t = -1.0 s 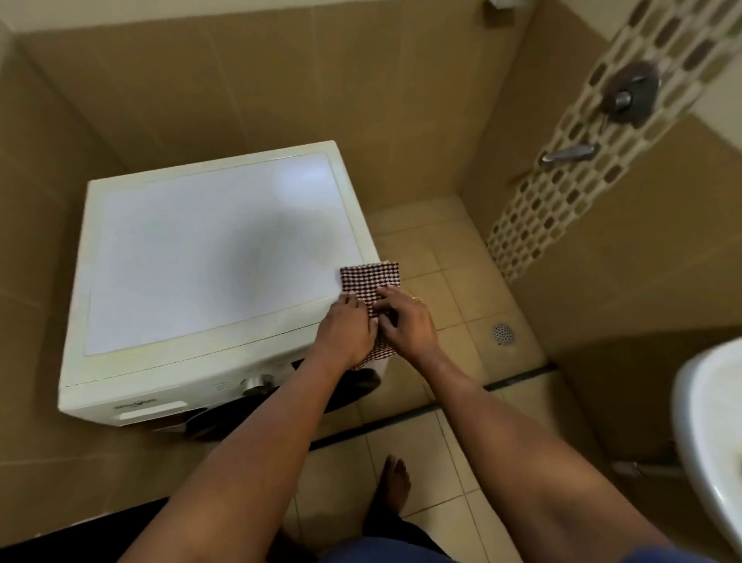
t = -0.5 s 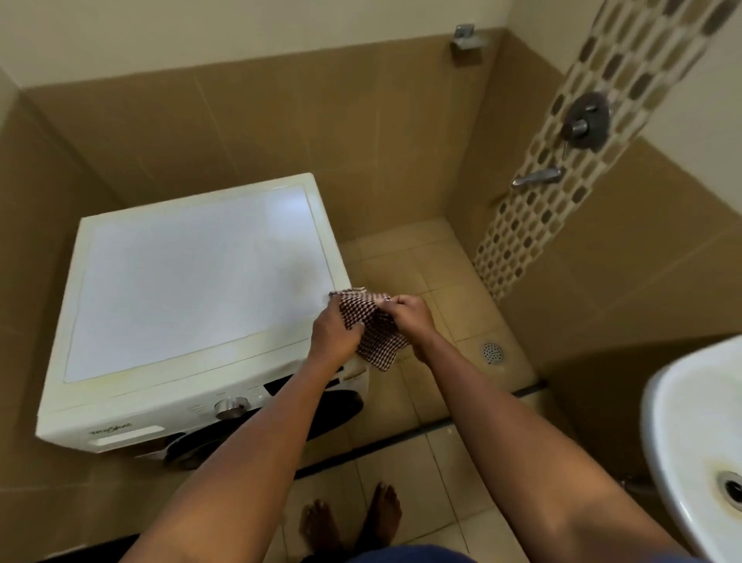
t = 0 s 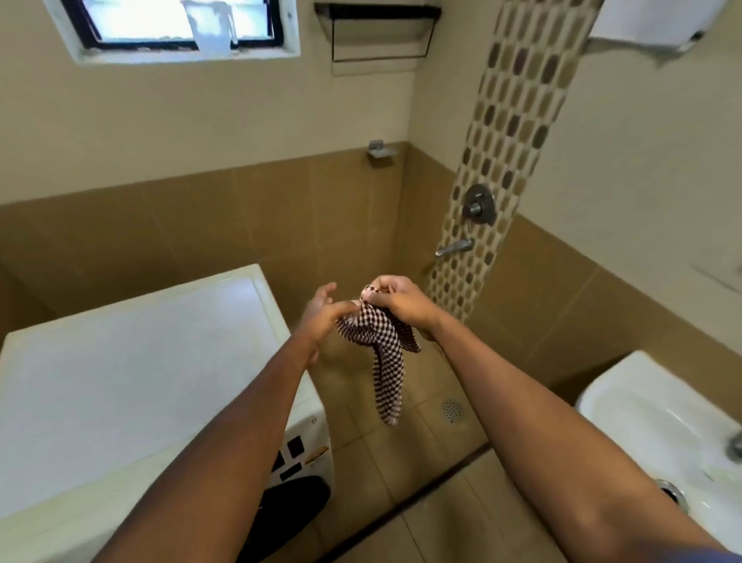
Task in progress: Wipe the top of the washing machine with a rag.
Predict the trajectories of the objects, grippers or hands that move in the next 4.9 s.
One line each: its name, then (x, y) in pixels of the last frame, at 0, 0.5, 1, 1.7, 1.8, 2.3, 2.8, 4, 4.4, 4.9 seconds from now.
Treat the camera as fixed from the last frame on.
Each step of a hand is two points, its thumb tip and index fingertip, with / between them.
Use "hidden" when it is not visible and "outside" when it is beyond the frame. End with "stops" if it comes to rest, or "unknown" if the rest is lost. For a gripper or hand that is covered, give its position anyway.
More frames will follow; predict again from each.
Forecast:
red and white checkered rag: (383, 339) (386, 294) (407, 306) (442, 227) (447, 222) (436, 200) (416, 218) (444, 201) (397, 139) (373, 33)
left hand: (360, 304)/(340, 284) (367, 252)/(360, 251) (362, 243)/(354, 249) (408, 204)/(412, 186) (418, 218)/(396, 181) (417, 188)/(410, 181) (409, 206)/(407, 186) (426, 189)/(426, 190) (384, 133)/(382, 132) (358, 35)/(360, 44)
right hand: (364, 298)/(367, 302) (415, 295)/(430, 297) (459, 257)/(474, 266) (440, 201)/(442, 196) (444, 194)/(442, 191) (451, 159)/(439, 170) (435, 208)/(436, 182) (466, 178)/(459, 189) (412, 138)/(409, 135) (377, 28)/(375, 24)

